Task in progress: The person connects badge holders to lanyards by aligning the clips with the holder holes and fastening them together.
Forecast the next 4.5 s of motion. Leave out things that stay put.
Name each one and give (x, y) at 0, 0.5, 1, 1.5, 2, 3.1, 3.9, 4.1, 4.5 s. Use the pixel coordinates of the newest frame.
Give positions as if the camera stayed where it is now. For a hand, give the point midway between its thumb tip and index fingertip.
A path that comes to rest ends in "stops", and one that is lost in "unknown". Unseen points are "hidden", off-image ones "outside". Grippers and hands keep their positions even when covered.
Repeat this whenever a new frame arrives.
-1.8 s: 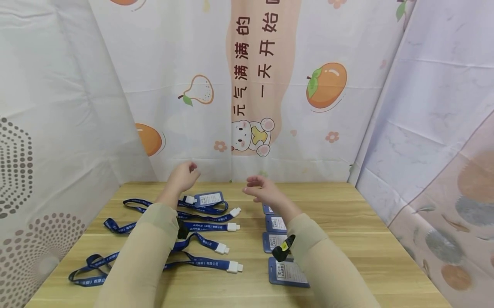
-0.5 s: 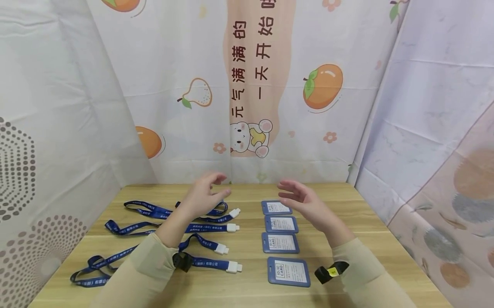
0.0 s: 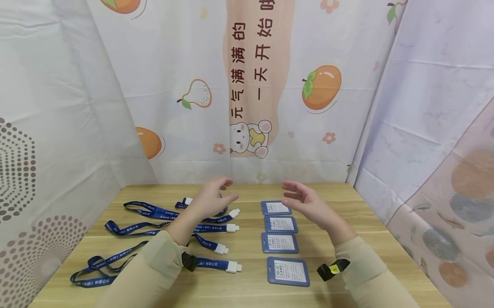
blue lanyard with white clip: (164, 214) (164, 214) (164, 214) (164, 214) (167, 211) (168, 212) (177, 214) (180, 215) (184, 216)
left hand: (240, 190) (244, 194) (246, 201) (244, 208) (239, 215) (239, 222) (247, 209) (248, 208) (245, 212)
right hand: (287, 193) (289, 197) (288, 203) (289, 207) (293, 209) unknown

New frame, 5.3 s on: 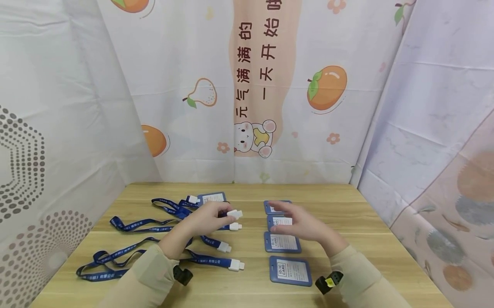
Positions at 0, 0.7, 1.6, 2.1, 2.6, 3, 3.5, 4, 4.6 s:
blue badge holder: (274, 206) (274, 206) (274, 206) (277, 206) (279, 206) (280, 208) (281, 205) (283, 202) (287, 193)
right hand: (274, 217) (281, 201) (287, 197) (289, 204) (289, 206) (292, 210) (292, 208) (296, 206) (302, 199)

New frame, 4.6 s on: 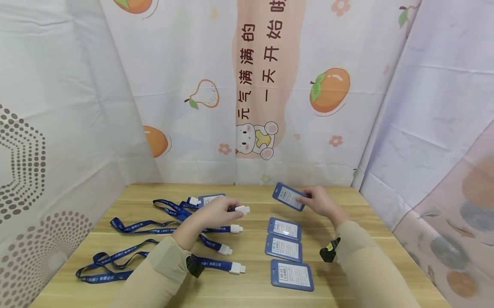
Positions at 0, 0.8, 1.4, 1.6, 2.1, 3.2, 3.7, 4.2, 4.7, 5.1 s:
blue badge holder: (289, 196) (296, 193) (299, 196) (299, 200) (296, 211) (290, 217) (282, 217) (279, 218) stops
right hand: (304, 201) (309, 196) (313, 200) (314, 203) (311, 214) (305, 219) (297, 219) (295, 219) (292, 220) (291, 220)

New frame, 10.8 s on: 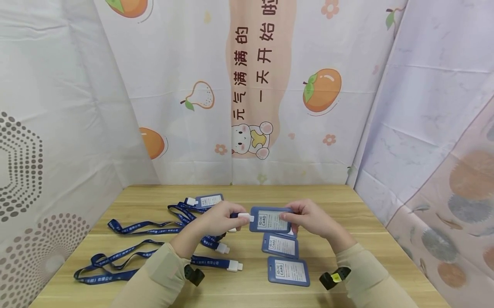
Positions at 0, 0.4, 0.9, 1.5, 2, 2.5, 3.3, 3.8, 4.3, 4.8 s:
blue lanyard with white clip: (185, 216) (185, 217) (185, 216) (183, 216) (207, 237) (206, 234) (204, 227) (205, 219) (231, 208) (255, 199)
blue badge holder: (270, 219) (271, 219) (271, 218) (263, 219) (254, 226) (250, 221) (240, 213) (240, 194) (260, 181) (279, 169)
left hand: (252, 224) (252, 225) (251, 222) (252, 217) (250, 216) (247, 213) (239, 201) (240, 181) unknown
right hand: (286, 220) (288, 219) (288, 220) (288, 214) (288, 214) (288, 214) (289, 212) (291, 205) (303, 188) (319, 179)

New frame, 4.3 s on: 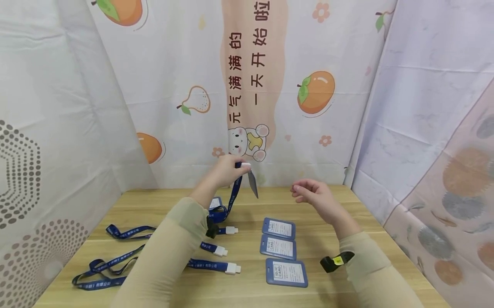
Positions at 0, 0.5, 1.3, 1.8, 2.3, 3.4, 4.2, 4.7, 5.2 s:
blue lanyard with white clip: (227, 210) (251, 200) (256, 212) (252, 216) (248, 219) (245, 221) (239, 221) stops
blue badge holder: (256, 183) (275, 170) (259, 195) (254, 204) (254, 208) stops
right hand: (299, 189) (314, 179) (305, 188) (299, 192) (295, 194) (279, 207) (286, 193) (291, 199) (291, 207)

